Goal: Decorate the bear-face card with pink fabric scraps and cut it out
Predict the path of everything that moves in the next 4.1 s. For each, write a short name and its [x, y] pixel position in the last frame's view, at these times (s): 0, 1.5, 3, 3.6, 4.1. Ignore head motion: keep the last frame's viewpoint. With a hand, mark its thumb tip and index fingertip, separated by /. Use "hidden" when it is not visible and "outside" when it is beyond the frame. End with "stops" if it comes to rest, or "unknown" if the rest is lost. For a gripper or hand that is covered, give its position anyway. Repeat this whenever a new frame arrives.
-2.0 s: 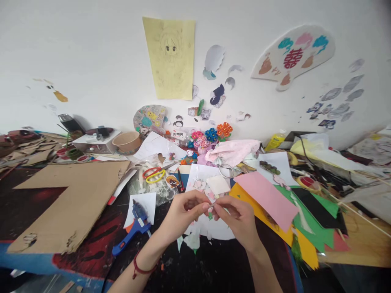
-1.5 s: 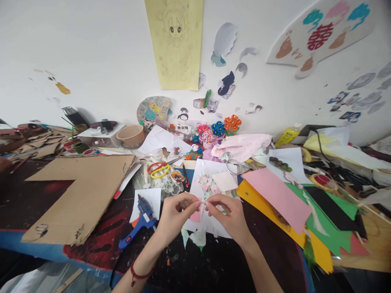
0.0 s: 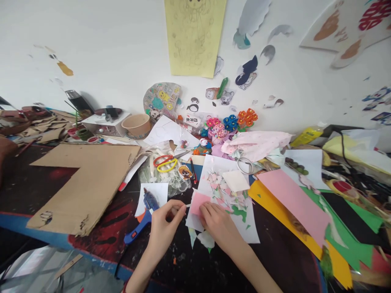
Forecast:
small pink paper card: [199, 204] [208, 195] [211, 194] [214, 197] [214, 198]
left hand: [185, 207]/[185, 208] [200, 210]/[203, 208] [197, 209]/[201, 203] [201, 202]/[196, 206] [202, 203]/[198, 205]
right hand: [203, 213]/[200, 212] [210, 189]/[209, 196] [212, 190]/[212, 197] stops

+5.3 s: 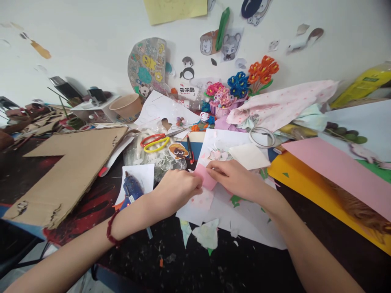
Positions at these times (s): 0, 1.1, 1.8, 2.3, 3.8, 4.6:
right hand: [209, 170]/[211, 181] [210, 170]/[213, 182] [209, 170]/[212, 182] [210, 171]/[216, 182] [211, 172]/[221, 182] [210, 172]/[223, 180]

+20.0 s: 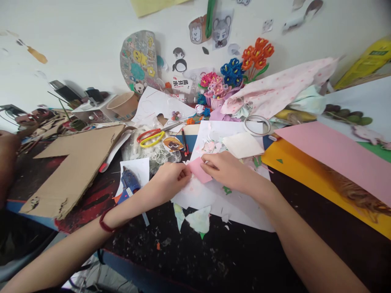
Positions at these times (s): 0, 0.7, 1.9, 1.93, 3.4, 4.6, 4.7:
left hand: [187, 176]/[187, 182] [179, 167]/[178, 172] [180, 189]/[188, 182] [180, 189]/[188, 182] [182, 191]/[194, 183] [183, 196]/[195, 186] [184, 197]/[195, 187]

